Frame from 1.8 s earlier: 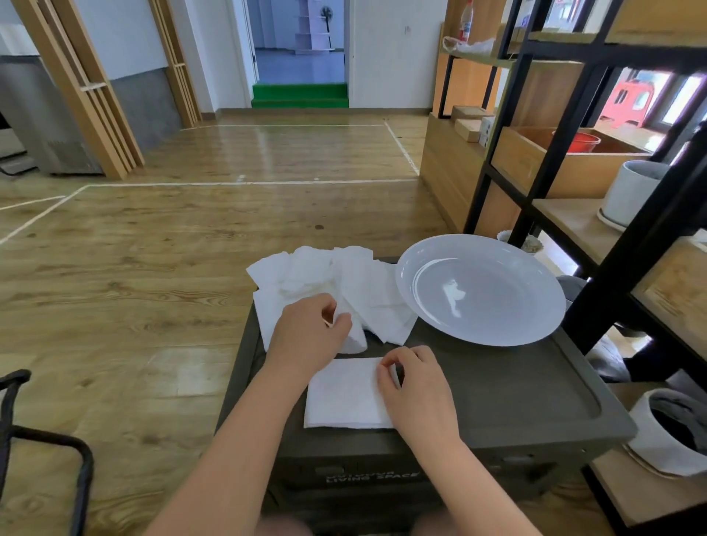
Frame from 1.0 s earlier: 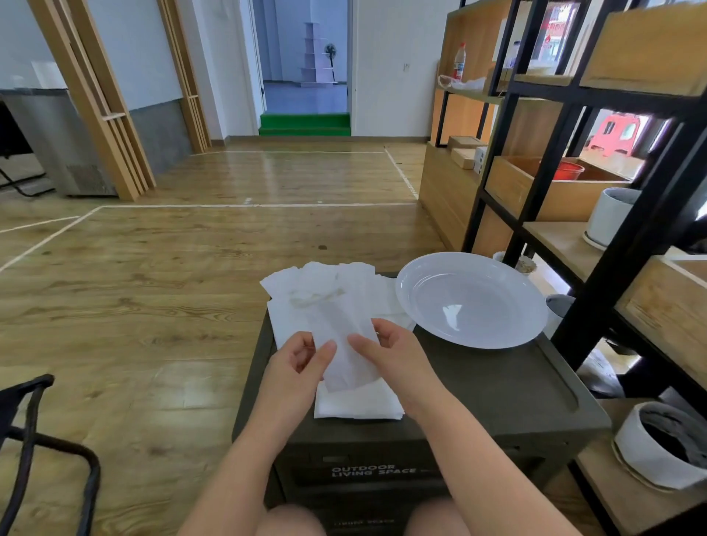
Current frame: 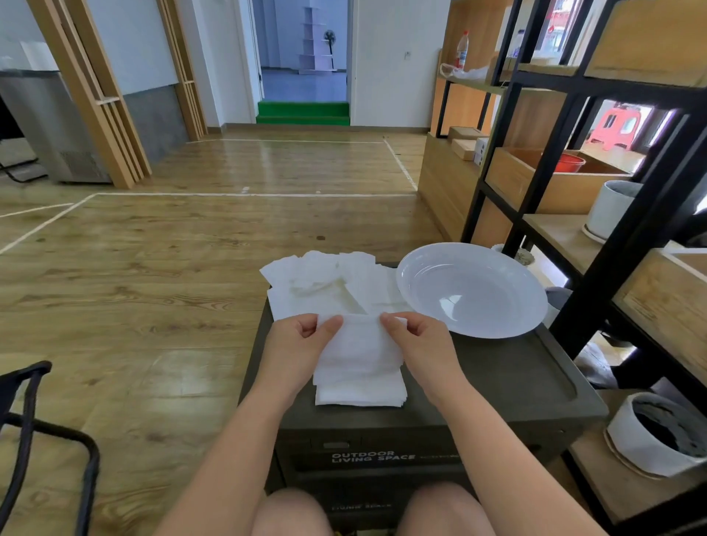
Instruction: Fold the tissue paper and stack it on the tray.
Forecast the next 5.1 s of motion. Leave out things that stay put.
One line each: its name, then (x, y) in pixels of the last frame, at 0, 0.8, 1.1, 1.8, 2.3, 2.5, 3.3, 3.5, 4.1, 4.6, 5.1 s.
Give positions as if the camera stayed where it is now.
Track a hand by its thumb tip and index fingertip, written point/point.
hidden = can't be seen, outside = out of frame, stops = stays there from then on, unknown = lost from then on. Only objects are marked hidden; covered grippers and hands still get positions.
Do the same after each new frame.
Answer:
white tissue: (359, 347) (357, 376) (356, 378) (361, 375) (361, 375) (361, 375) hidden hidden hidden hidden hidden
white tissue: hidden hidden hidden (355, 286) (354, 315) (361, 318) (360, 366) (359, 372) (360, 374) (360, 379) (361, 384)
left hand: (339, 315)/(341, 332) (330, 340)/(323, 357) (330, 346)/(309, 355) (354, 279)/(343, 297) (360, 298)/(339, 302) (353, 311)/(339, 307) (325, 338)/(324, 346) (324, 344)/(319, 346) (330, 353)/(315, 335) (352, 353)/(351, 351) (382, 289)/(364, 293)
right hand: (382, 313)/(376, 321) (379, 341)/(391, 348) (378, 344)/(398, 345) (397, 332)/(401, 347) (346, 308)/(351, 292) (359, 303)/(366, 315) (389, 347)/(397, 368) (389, 350)/(397, 369) (397, 354)/(403, 369) (374, 357)/(369, 343) (376, 354)/(369, 344)

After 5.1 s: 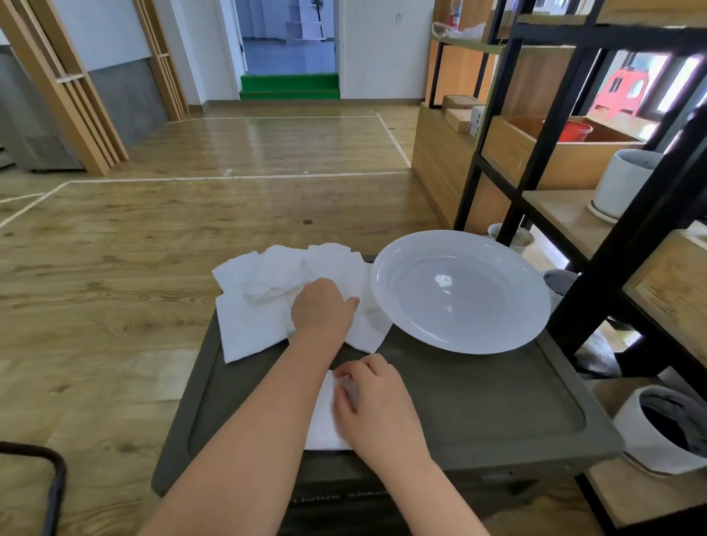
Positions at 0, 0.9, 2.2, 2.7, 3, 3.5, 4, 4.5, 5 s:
white tissue: (353, 291) (347, 309) (306, 356) (314, 340) (324, 351) (326, 370) (328, 396) (333, 403) (333, 403)
left hand: (352, 291)/(332, 297) (314, 292)/(313, 309) (254, 335)/(246, 339) (262, 348)/(252, 351) (256, 322)/(261, 315) (276, 336)/(254, 383) (278, 364)/(274, 383) (317, 323)/(306, 314) (339, 307)/(335, 308)
right hand: (338, 380)/(331, 366) (369, 346)/(372, 321) (331, 345)/(320, 338) (350, 333)/(337, 328) (352, 326)/(340, 315) (353, 335)/(353, 379) (356, 362)/(362, 385) (350, 365)/(368, 370) (384, 350)/(378, 365)

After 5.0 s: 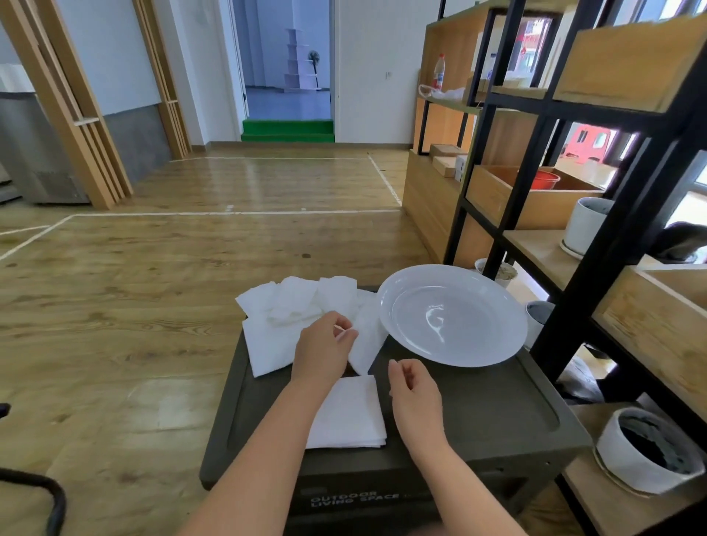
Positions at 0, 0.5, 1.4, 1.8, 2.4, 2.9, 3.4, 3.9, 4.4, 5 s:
white tissue: (367, 337) (340, 370) (343, 416) (334, 412) (336, 421) stops
white tissue: hidden hidden (273, 347) (273, 347) (273, 347) (273, 347) (272, 345) (281, 354) (348, 299) (367, 342)
white tissue: hidden hidden hidden hidden hidden hidden hidden hidden (308, 368) (306, 345)
left hand: (353, 326)/(350, 327) (316, 358)/(312, 357) (308, 384)/(312, 399) (293, 375)/(296, 376) (299, 386)/(295, 402) (255, 356)/(236, 365) (253, 344)/(249, 344) (271, 341)/(268, 310) (318, 295)/(318, 276) (290, 317)/(260, 302)
right hand: (391, 361)/(387, 374) (349, 358)/(344, 355) (375, 378)/(381, 404) (366, 378)/(376, 406) (366, 388)/(377, 406) (365, 382)/(383, 393) (369, 356)/(380, 374) (347, 346)/(351, 359) (353, 314)/(344, 308) (377, 331)/(366, 346)

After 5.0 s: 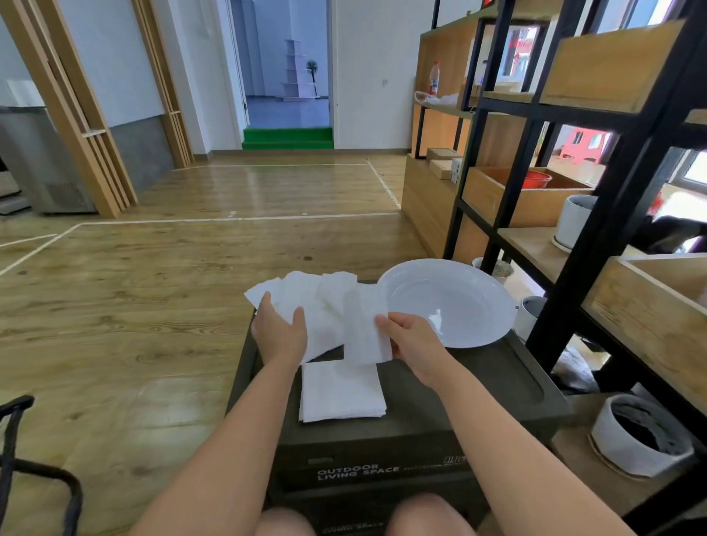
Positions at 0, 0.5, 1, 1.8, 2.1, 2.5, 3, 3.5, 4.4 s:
white tissue: (367, 324) (342, 353) (340, 380) (337, 389) (337, 389) (337, 389) hidden hidden hidden
white tissue: (313, 322) (300, 323) (300, 323) (300, 323) (309, 321) (331, 322) (341, 373) (339, 389) (339, 402)
left hand: (297, 305)/(269, 293) (319, 326)/(319, 346) (308, 357)/(308, 367) (296, 332)/(283, 348) (296, 321)/(293, 330) (330, 326)/(333, 333) (310, 353)/(314, 367) (311, 373)/(304, 383) (308, 301)/(306, 298)
right hand: (376, 314)/(366, 329) (351, 332)/(346, 335) (364, 352)/(378, 374) (357, 361)/(378, 355) (354, 354)/(365, 338) (351, 309)/(346, 320) (368, 336)/(368, 350) (364, 355)/(367, 358) (364, 355)/(364, 356)

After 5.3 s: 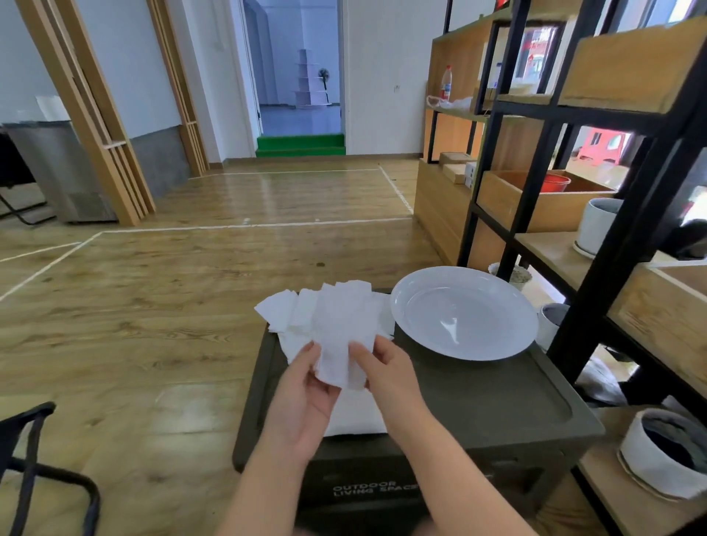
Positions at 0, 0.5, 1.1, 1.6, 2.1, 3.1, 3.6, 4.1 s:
white tissue: (344, 337) (348, 382) (354, 395) (353, 402) stops
white tissue: hidden hidden hidden (307, 319) (311, 312) (339, 346) (324, 365) (315, 381)
white tissue: hidden hidden hidden hidden hidden (370, 356) (375, 365) (389, 348)
left hand: (316, 342)/(330, 327) (322, 351)/(329, 350) (317, 371)/(323, 395) (319, 378)/(315, 385) (312, 321)/(293, 304) (318, 334)/(331, 334) (295, 356)/(309, 375) (307, 355)/(317, 357)
right hand: (349, 341)/(340, 338) (357, 354)/(357, 361) (385, 357)/(382, 367) (381, 367)/(386, 376) (393, 358)/(397, 365) (393, 354)/(383, 361) (403, 359)/(395, 366) (411, 359)/(438, 336)

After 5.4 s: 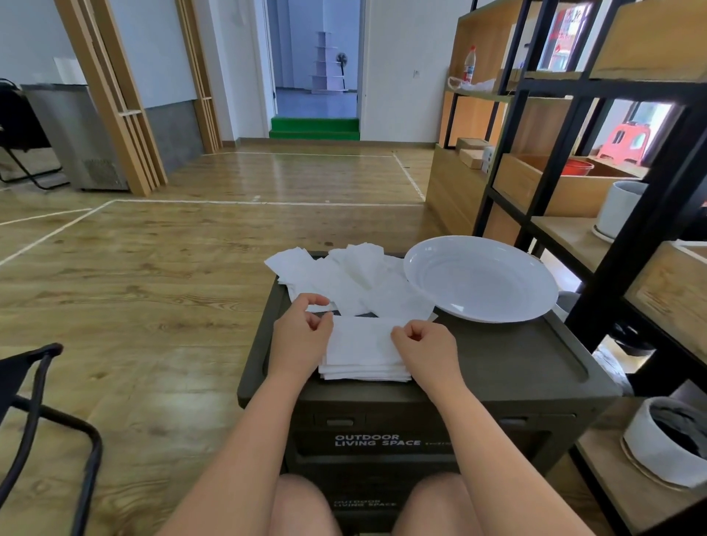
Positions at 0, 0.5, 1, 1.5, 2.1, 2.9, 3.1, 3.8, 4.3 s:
white tissue: (400, 301) (403, 305) (398, 279) (385, 305) (366, 296) (401, 315) (407, 311) (372, 329) (364, 344)
left hand: (326, 312)/(329, 304) (326, 322)/(332, 314) (321, 304)/(323, 307) (350, 313)/(347, 278) (345, 304)/(343, 303) (324, 304)/(314, 287) (332, 299)/(325, 283) (338, 298)/(329, 329) (331, 313)/(326, 337)
right hand: (397, 331)/(411, 350) (425, 311)/(440, 309) (414, 291)/(412, 293) (409, 295)/(398, 281) (396, 293)/(386, 276) (425, 308)/(413, 306) (426, 308)/(411, 308) (407, 309)/(404, 326) (392, 318)/(397, 331)

